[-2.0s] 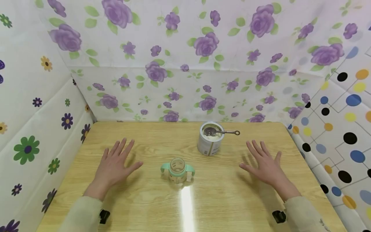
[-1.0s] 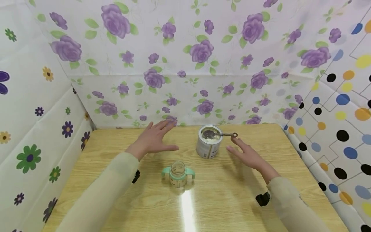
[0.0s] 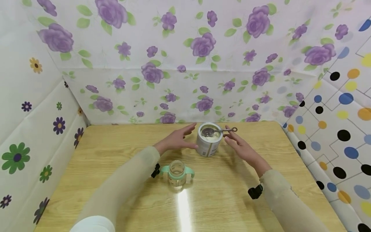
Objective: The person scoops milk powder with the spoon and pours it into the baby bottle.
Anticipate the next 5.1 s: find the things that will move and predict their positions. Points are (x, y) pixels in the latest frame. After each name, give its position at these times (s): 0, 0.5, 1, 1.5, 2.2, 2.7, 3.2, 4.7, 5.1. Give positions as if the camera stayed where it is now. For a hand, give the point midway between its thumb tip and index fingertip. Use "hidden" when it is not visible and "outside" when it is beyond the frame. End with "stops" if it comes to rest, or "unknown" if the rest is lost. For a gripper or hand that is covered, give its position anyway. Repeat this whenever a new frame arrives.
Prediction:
left hand: (194, 134) (201, 133) stops
right hand: (223, 131) (225, 126) (224, 123) (222, 123) (222, 125) (222, 128) (216, 128) (227, 128) (227, 129)

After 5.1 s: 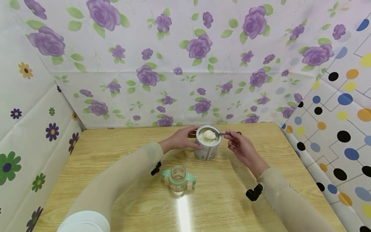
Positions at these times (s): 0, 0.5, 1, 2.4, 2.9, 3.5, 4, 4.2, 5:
metal spoon: (221, 134) (222, 134) (221, 135) (220, 135) (220, 135) (222, 135) (218, 132) (212, 136) (193, 158)
left hand: (200, 137) (201, 137) (201, 137) (169, 159) (176, 171) (178, 173) stops
right hand: (225, 131) (225, 132) (226, 132) (224, 132) (224, 132) (226, 132) (224, 128) (217, 131) (197, 150)

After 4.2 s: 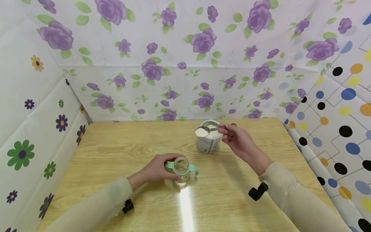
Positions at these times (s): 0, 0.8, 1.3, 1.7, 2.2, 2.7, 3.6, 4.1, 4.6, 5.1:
metal spoon: (214, 130) (196, 151) (194, 154) (191, 155) (190, 157) (189, 160) (188, 163) (188, 162) (188, 161) (188, 159)
right hand: (220, 125) (200, 143) (197, 146) (194, 147) (191, 150) (189, 155) (187, 162) (188, 160) (188, 159) (188, 154)

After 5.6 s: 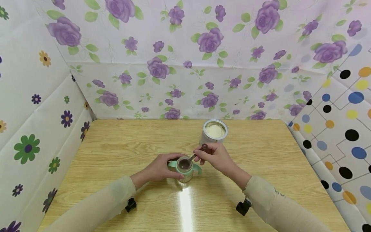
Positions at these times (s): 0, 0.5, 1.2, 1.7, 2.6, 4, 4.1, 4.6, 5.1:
metal spoon: (193, 157) (193, 156) (196, 154) (202, 149) (228, 124) (219, 129) (219, 129) (221, 130) (226, 130)
left hand: (184, 165) (184, 165) (184, 165) (184, 166) (187, 142) (209, 131) stops
right hand: (193, 152) (193, 152) (196, 148) (205, 142) (230, 120) (219, 127) (217, 128) (220, 127) (230, 127)

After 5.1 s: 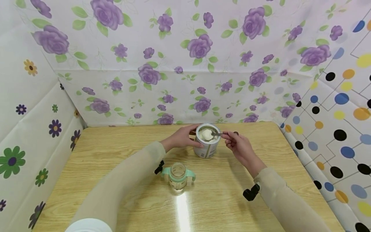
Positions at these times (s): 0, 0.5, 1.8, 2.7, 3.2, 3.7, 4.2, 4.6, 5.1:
metal spoon: (219, 134) (220, 134) (219, 134) (218, 130) (206, 135) (197, 144) (197, 152) (196, 157) (194, 159)
left hand: (202, 135) (202, 135) (196, 133) (177, 143) (174, 162) (175, 170) (176, 172) stops
right hand: (223, 131) (224, 130) (223, 131) (222, 127) (212, 131) (202, 138) (202, 146) (201, 151) (198, 153)

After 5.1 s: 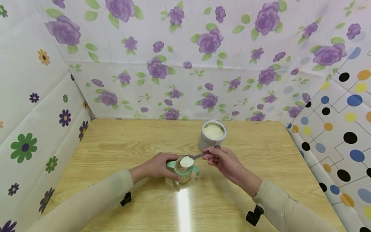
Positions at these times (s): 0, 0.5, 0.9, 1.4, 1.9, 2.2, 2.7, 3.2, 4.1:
metal spoon: (200, 155) (196, 157) (194, 157) (193, 159) (191, 159) stops
right hand: (204, 149) (199, 151) (196, 151) (193, 152) (190, 153) (187, 154) (187, 154) (188, 156) (190, 158)

